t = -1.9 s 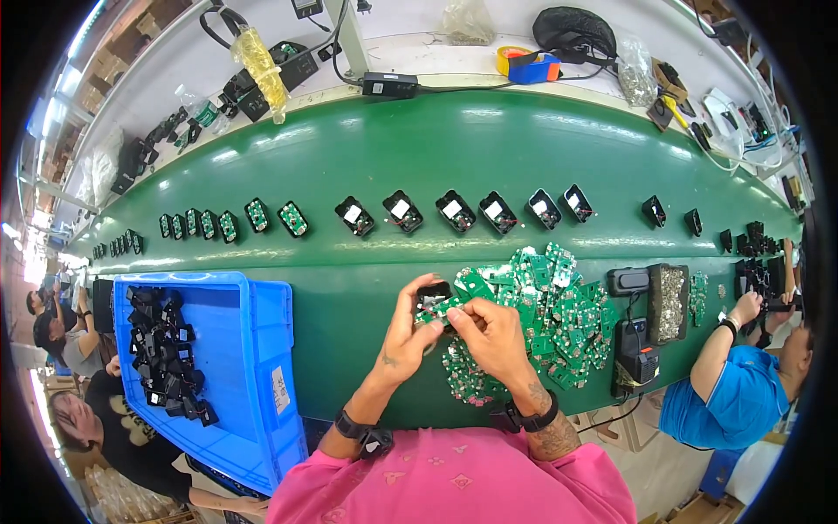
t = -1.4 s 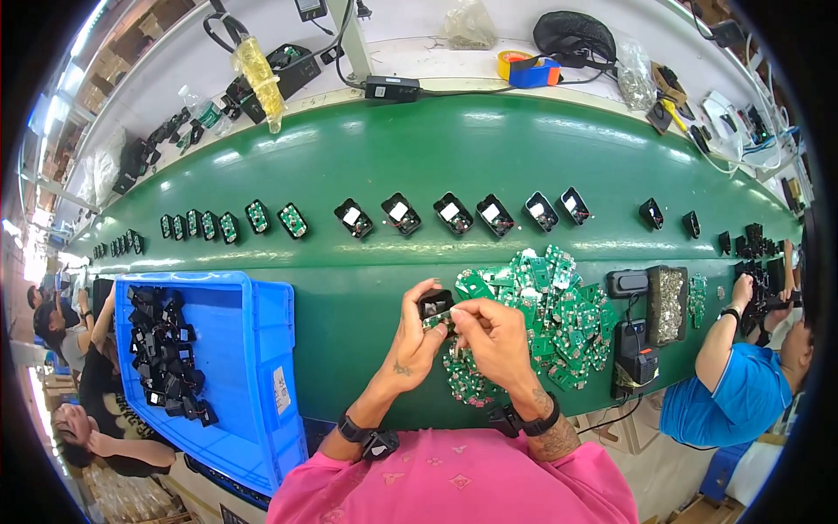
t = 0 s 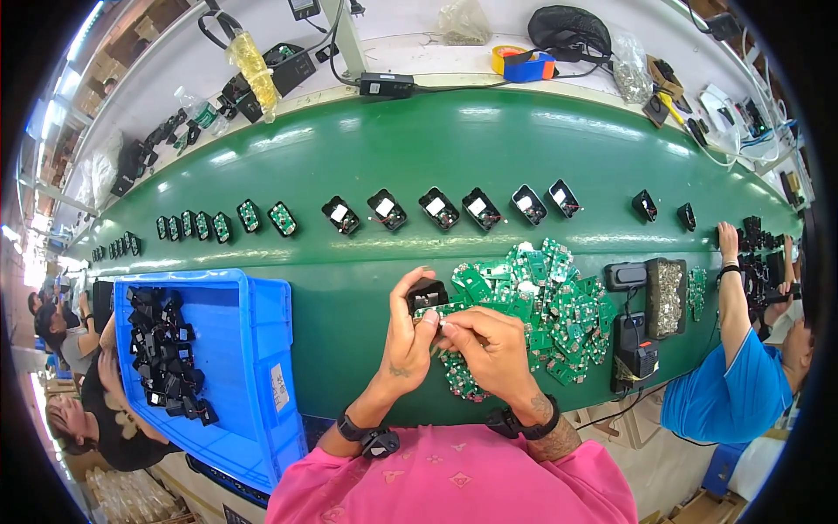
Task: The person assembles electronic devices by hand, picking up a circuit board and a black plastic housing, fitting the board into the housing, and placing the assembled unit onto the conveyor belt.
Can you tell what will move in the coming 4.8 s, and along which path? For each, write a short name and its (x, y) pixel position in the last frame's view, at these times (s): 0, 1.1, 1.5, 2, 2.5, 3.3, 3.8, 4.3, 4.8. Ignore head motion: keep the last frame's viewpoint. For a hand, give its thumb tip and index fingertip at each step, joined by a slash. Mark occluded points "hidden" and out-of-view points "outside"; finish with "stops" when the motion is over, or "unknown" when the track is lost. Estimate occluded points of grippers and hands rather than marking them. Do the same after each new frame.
black plastic housing: (427, 299) (425, 311) (440, 319) (448, 318) (475, 308) (480, 304) (487, 295) (483, 305) (457, 323)
green circuit board: (443, 313) (439, 323) (456, 324) (481, 333) (473, 318) (477, 314) (484, 304) (485, 309) (461, 325)
left hand: (429, 314)/(419, 270) (430, 339)/(416, 289) (455, 338)/(442, 286) (468, 349)/(456, 298) (479, 315)/(477, 274) (456, 311)/(472, 266) (465, 311)/(471, 270) (466, 321)/(466, 288) (457, 340)/(431, 301)
right hand: (447, 331)/(442, 325) (455, 325)/(457, 317) (462, 330)/(474, 333) (495, 307)/(496, 333) (478, 321)/(488, 321) (486, 318)/(499, 330) (494, 305)/(488, 320) (497, 307)/(499, 323) (466, 326)/(475, 338)

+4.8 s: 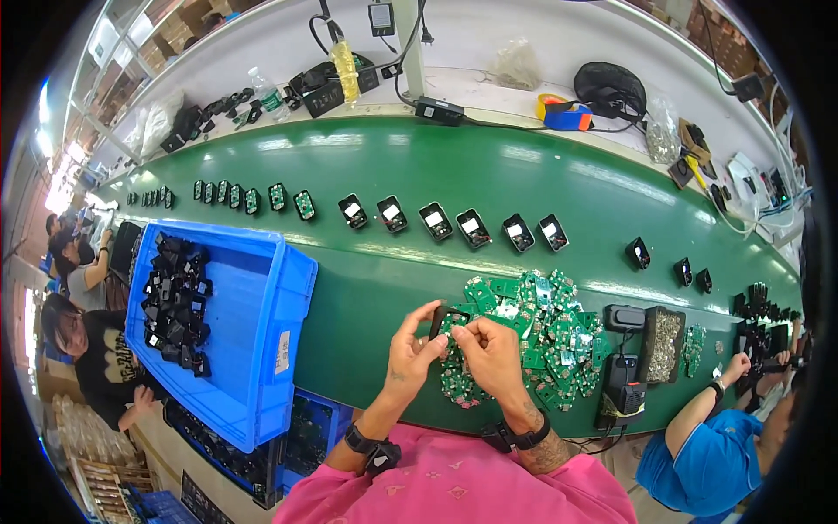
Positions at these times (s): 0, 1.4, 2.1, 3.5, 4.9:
black plastic housing: (449, 326) (375, 332) (361, 327) (318, 178) (327, 206)
green circuit board: (452, 329) (374, 329) (360, 325) (318, 175) (326, 205)
left hand: (445, 341)/(431, 302) (387, 331)/(392, 311) (372, 324)/(375, 301) (319, 188)/(313, 166) (384, 237)/(403, 183)
right hand: (456, 329)/(462, 343) (396, 328)/(394, 302) (386, 337)/(383, 291) (433, 360)/(438, 333) (468, 363)/(474, 342)

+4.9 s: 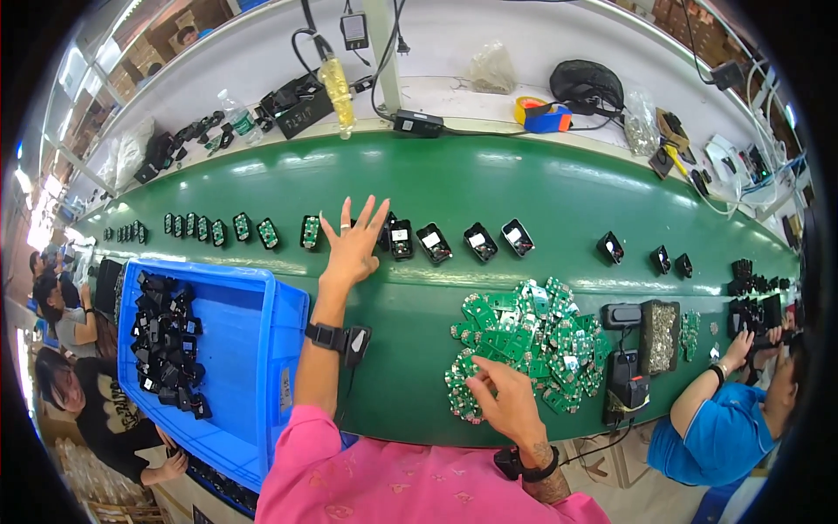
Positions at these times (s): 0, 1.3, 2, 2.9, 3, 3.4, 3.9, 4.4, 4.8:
black plastic housing: (384, 233) (456, 353) (460, 360) (467, 348) (469, 350) (468, 349) (476, 356) stops
green circuit board: hidden (482, 319) (485, 335) (474, 357) (471, 360) (474, 357) (473, 364) (472, 368) (473, 372)
left hand: (370, 260)/(386, 203) (465, 374)/(469, 333) (464, 369)/(474, 354) (464, 365)/(465, 322) (465, 368)/(465, 322) (465, 365)/(464, 324) (474, 366)/(473, 326) (465, 373)/(473, 325) (467, 379)/(477, 331)
right hand: (472, 382)/(476, 361) (493, 332)/(498, 325) (496, 345)/(500, 337) (492, 365)/(490, 351) (485, 369)/(482, 358) (484, 373)/(476, 363) (479, 371)/(472, 369) (485, 378)/(486, 378) (485, 383)/(487, 382)

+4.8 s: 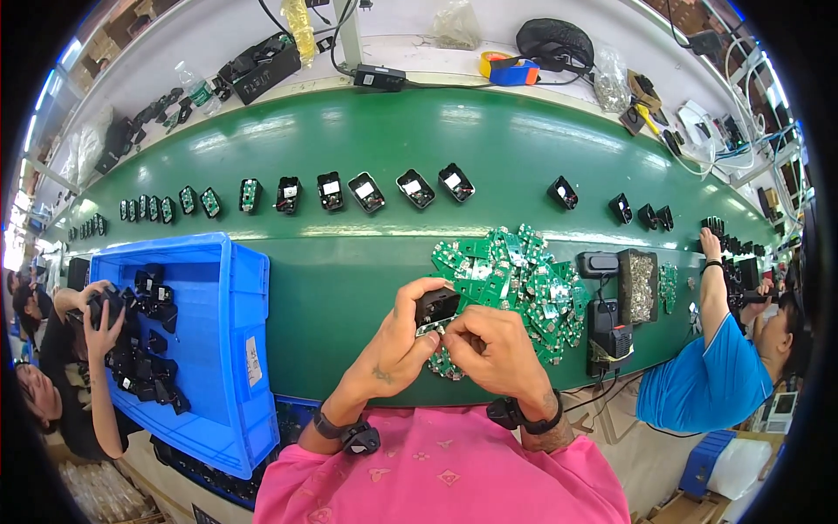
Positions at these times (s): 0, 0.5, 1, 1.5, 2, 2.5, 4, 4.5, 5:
black plastic housing: (436, 308) (440, 309) (426, 304) (428, 306) (444, 309) (447, 309) (475, 188) stops
green circuit board: (435, 327) (439, 324) (443, 321) (453, 313) (444, 321) (447, 306) (473, 188) stops
black plastic housing: (367, 193) (367, 193) (367, 193) (367, 193) (367, 193) (367, 193) (360, 202) (386, 252) (421, 315)
left hand: (429, 336)/(435, 281) (435, 337)/(441, 284) (428, 313)/(424, 278) (431, 310)/(426, 272) (429, 315)/(437, 275) (443, 299)/(443, 276) (364, 217)/(352, 165) (391, 269)/(386, 229) (428, 303)/(432, 309)
right hand: (450, 340)/(452, 338) (448, 336)/(452, 333) (459, 320)/(459, 318) (462, 308)/(464, 325) (448, 321)/(459, 327) (458, 297)/(463, 291) (487, 310)/(488, 300) (441, 284)/(440, 269) (445, 270)/(451, 270)

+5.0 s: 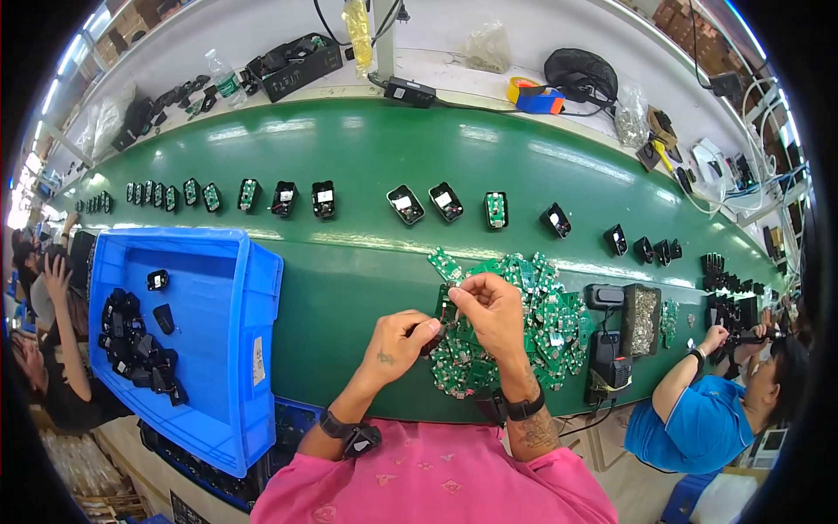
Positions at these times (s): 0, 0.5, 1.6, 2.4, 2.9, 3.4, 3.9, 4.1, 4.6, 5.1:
black plastic housing: (427, 335) (423, 313) (433, 319) (438, 326) (432, 312) (440, 321) (441, 307) (447, 314) (455, 329) (468, 316)
green circuit board: (448, 305) (435, 317) (441, 325) (434, 328) (441, 324) (449, 333) (452, 319) (453, 329) (461, 334) (467, 331)
left hand: (432, 322)/(435, 329) (440, 328)/(426, 296) (438, 336)/(439, 295) (435, 340)/(443, 302) (431, 338)/(431, 291) (430, 350)/(450, 308) (445, 340)/(440, 288) (445, 348)/(447, 295) (450, 349)/(460, 302) (450, 327)/(457, 284)
right hand: (453, 291)/(459, 292) (446, 317)/(450, 313) (452, 327)/(458, 305) (447, 328)/(443, 316) (455, 335)/(456, 332) (458, 345)/(462, 343) (462, 324)/(468, 322) (460, 331)/(464, 330) (470, 334)/(467, 338) (474, 331)/(478, 340)

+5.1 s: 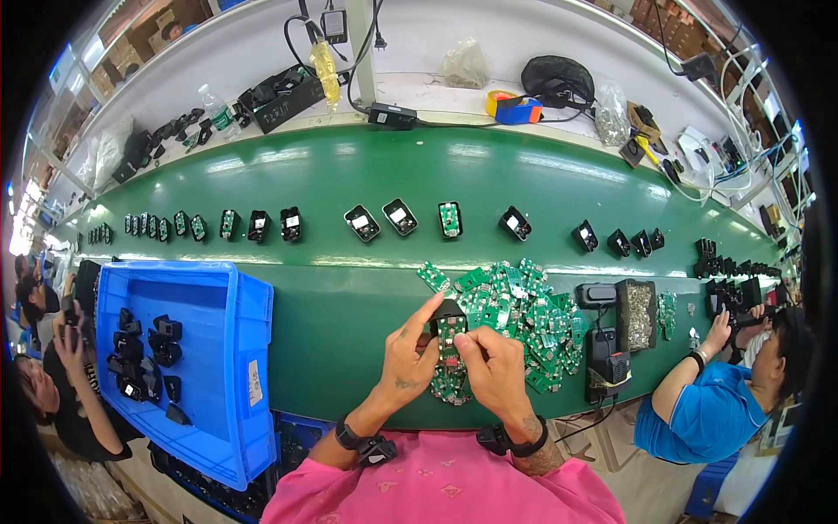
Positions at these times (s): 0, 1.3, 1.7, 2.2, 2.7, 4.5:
black plastic housing: (448, 324) (442, 322) (391, 302) (320, 215) (311, 220) (311, 220)
green circuit board: (449, 339) (441, 318) (392, 301) (320, 212) (310, 219) (310, 219)
black plastic housing: (361, 223) (361, 223) (361, 223) (361, 223) (347, 254) (440, 329)
green circuit board: (435, 278) (435, 278) (435, 278) (435, 278) (442, 282) (454, 352)
left hand: (436, 338)/(439, 295) (433, 327)/(441, 299) (385, 302)/(391, 280) (326, 220)/(311, 190) (374, 273)/(345, 239) (438, 356)/(442, 346)
right hand: (458, 339)/(464, 348) (449, 322)/(448, 292) (426, 323)/(436, 288) (447, 298)/(459, 280) (443, 297)/(450, 279) (459, 349)/(453, 335)

